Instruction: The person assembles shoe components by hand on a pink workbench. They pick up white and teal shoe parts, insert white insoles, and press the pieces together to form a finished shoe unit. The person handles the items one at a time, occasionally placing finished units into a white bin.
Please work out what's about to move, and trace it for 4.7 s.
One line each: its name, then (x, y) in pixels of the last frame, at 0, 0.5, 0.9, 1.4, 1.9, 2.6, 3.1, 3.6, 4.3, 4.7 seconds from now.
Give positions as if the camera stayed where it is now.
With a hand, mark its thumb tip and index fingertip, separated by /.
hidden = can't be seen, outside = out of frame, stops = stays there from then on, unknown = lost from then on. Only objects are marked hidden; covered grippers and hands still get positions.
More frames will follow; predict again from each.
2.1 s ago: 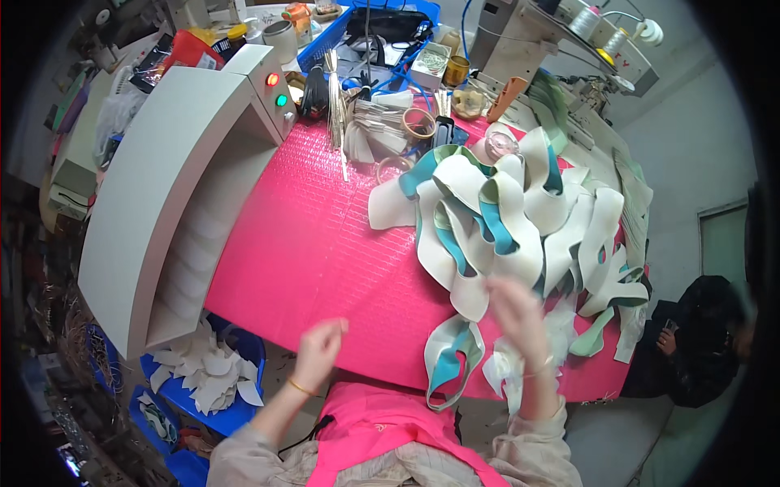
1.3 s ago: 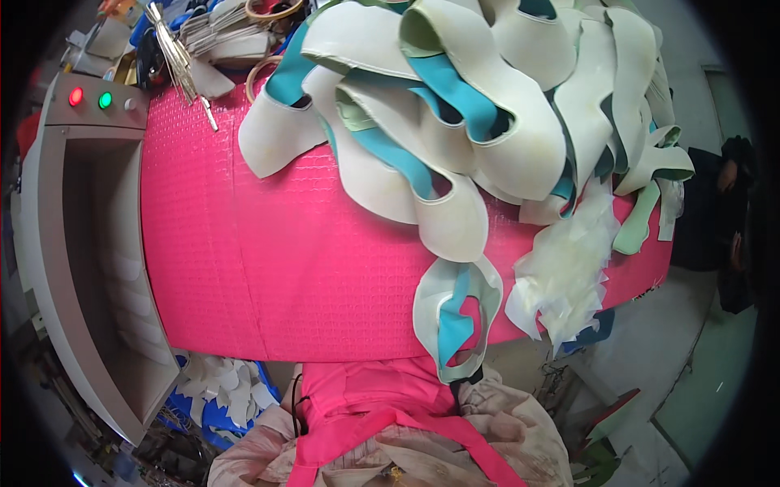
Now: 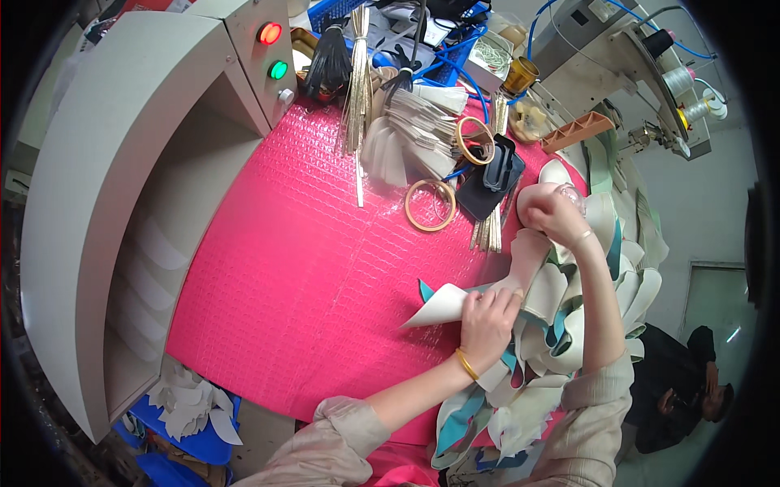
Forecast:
small red thread snips: hidden hidden hidden hidden hidden (512, 65) (493, 72) (501, 58) (567, 130) (513, 409)
white and teal shoe upper: (463, 302) (476, 308) (452, 263) stops
left hand: (510, 309)/(519, 291) (535, 325)/(541, 306) (361, 246)/(356, 221) (364, 261)/(357, 234) (365, 261)/(358, 234) unknown
right hand: (534, 210)/(529, 213) (546, 197)/(542, 192) (534, 85)/(526, 81) (500, 65)/(500, 69) (499, 71)/(501, 71) (524, 52)/(519, 50) (495, 81)/(497, 77) (493, 50)/(502, 60) (568, 136)/(545, 146) (517, 413)/(499, 423)

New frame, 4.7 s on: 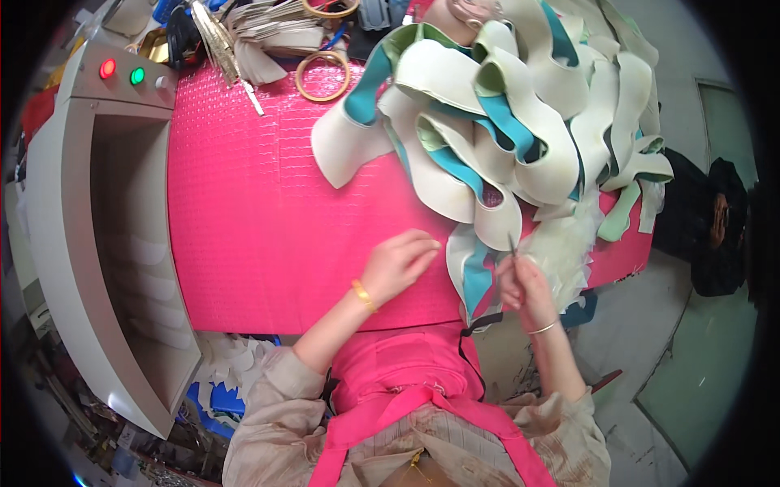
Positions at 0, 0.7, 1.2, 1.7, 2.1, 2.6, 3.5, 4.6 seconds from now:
small red thread snips: (512, 253) (492, 305) (466, 292) (462, 293) (477, 298) outside hidden hidden
left hand: (430, 255)/(434, 244) (435, 237)/(437, 233) (463, 266)/(464, 264) (478, 271)/(477, 275) (449, 271)/(447, 266) (321, 354)/(314, 341) (368, 337)/(363, 335) (318, 326)/(325, 323)
right hand: (517, 258)/(501, 274) (496, 296)/(480, 305) (463, 300)/(472, 300) (457, 297)/(468, 300) (475, 306)/(486, 305) outside (448, 17)/(420, 8) (462, 321)/(462, 320)

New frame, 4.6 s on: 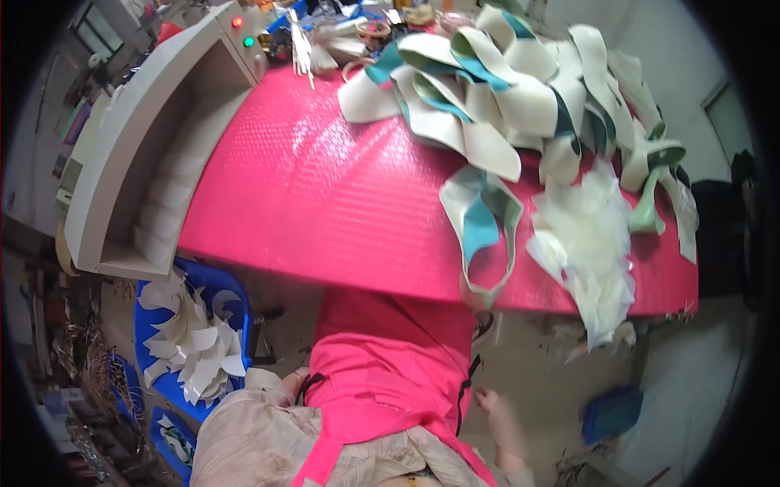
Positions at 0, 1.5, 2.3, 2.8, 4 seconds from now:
mint green shoe upper with white and teal lining: (480, 226) (474, 218) (418, 269) (421, 270) (429, 265)
left hand: (302, 359)/(311, 361) (470, 310)/(486, 279) (395, 309)/(406, 291) (396, 306)/(402, 276) (408, 280)/(416, 251)
right hand: (475, 393)/(475, 394) (498, 111)/(473, 84) (419, 256)/(411, 245) (408, 260)/(402, 248) (425, 243)/(429, 228)

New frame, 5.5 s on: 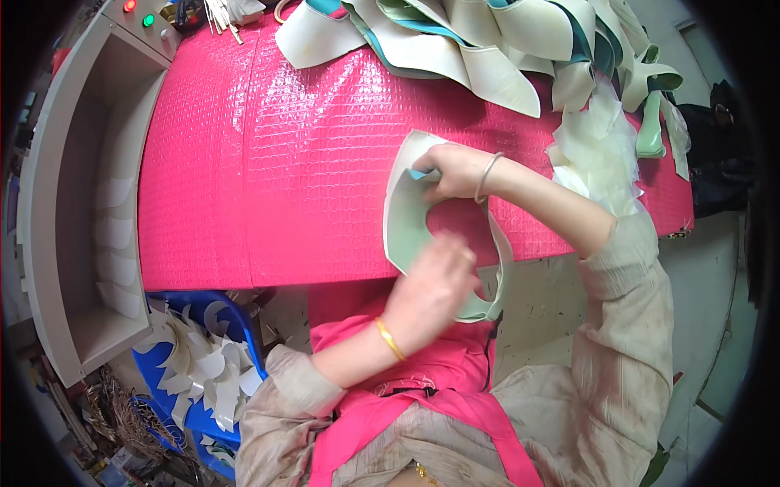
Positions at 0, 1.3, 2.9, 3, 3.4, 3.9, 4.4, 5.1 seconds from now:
mint green shoe upper with white and teal lining: (439, 222) (444, 239) (455, 215) (460, 216) (449, 236) (435, 241) (435, 243) (428, 246)
left hand: (468, 282)/(468, 255) (421, 236)/(421, 206) (446, 213)/(451, 192) (447, 211)/(453, 187) (489, 118)/(493, 107) (473, 178)/(471, 174) (484, 184)/(487, 177) (481, 189)/(477, 183)
right hand: (429, 190)/(426, 179) (429, 191)/(417, 173) (467, 183)/(477, 164) (481, 196)/(493, 171) (500, 210)/(496, 203) (478, 239)/(466, 217) (482, 241)/(472, 225) (473, 250)/(459, 232)

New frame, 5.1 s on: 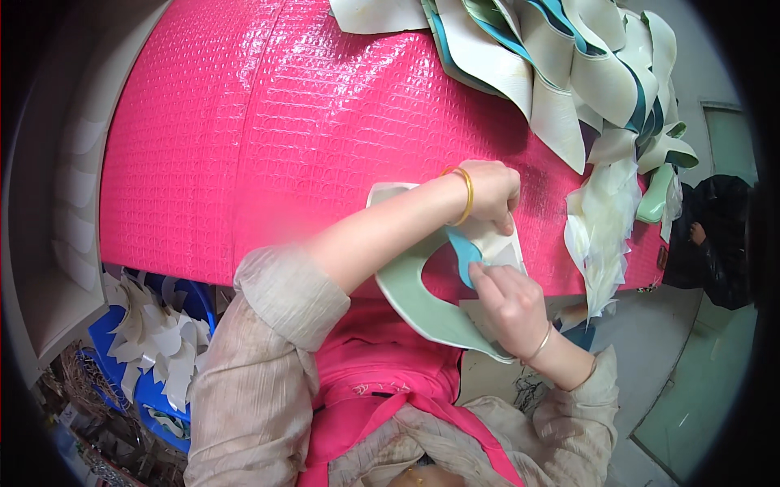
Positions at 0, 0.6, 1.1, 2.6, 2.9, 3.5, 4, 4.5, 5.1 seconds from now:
mint green shoe upper with white and teal lining: (439, 270) (448, 249) (451, 245) (460, 239) (474, 247) (444, 265) (457, 241) stops
left hand: (505, 225)/(500, 215) (426, 286)/(436, 255) (428, 253)/(439, 225) (448, 240)/(467, 215) (475, 196)/(481, 182) (494, 203)/(493, 193) (432, 249)/(450, 218) (453, 239)/(464, 217) (462, 251)/(483, 226)
right hand: (486, 287)/(478, 267) (477, 220)/(485, 207) (469, 202)/(488, 196) (484, 220)/(489, 197) (504, 237)/(503, 213) (486, 259)/(487, 237) (486, 212)/(500, 203) (480, 216)/(498, 203) (494, 230)/(500, 199)

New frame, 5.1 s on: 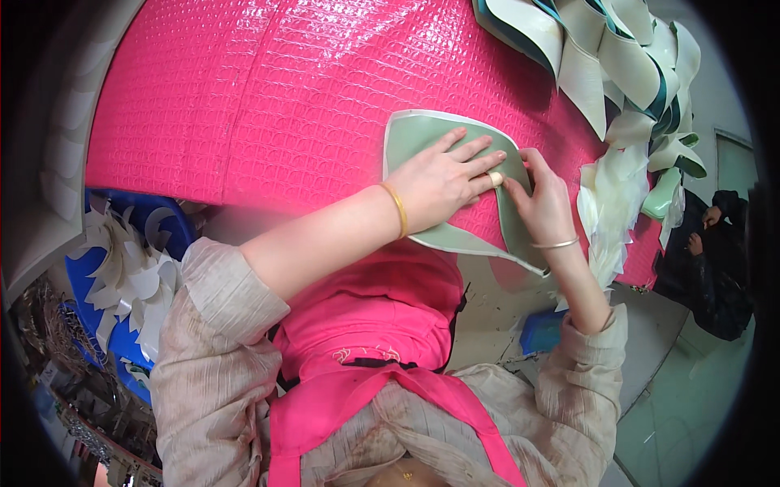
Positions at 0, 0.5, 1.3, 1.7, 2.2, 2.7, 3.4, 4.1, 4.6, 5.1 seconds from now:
mint green shoe upper with white and teal lining: (469, 189) (480, 198) (454, 205) (462, 190) (501, 186) (444, 105) (380, 96) (446, 70) (431, 145) (476, 151)
left hand: (473, 199)/(498, 176) (474, 204)/(497, 187) (467, 202)/(490, 174) (403, 168)/(433, 135) (422, 108)/(433, 60) (402, 60)/(426, 68) (355, 76)/(377, 75) (433, 11)/(443, 40) (452, 31)/(449, 47) (516, 191)/(482, 197)
right hand: (507, 184)/(516, 153) (521, 234)/(526, 186) (493, 230)/(493, 173) (482, 198)/(476, 143) (550, 232)/(553, 169) (462, 194)/(479, 170) (388, 156)/(415, 178) (409, 134)/(425, 169) (404, 297)/(414, 276) (571, 123)/(546, 108)

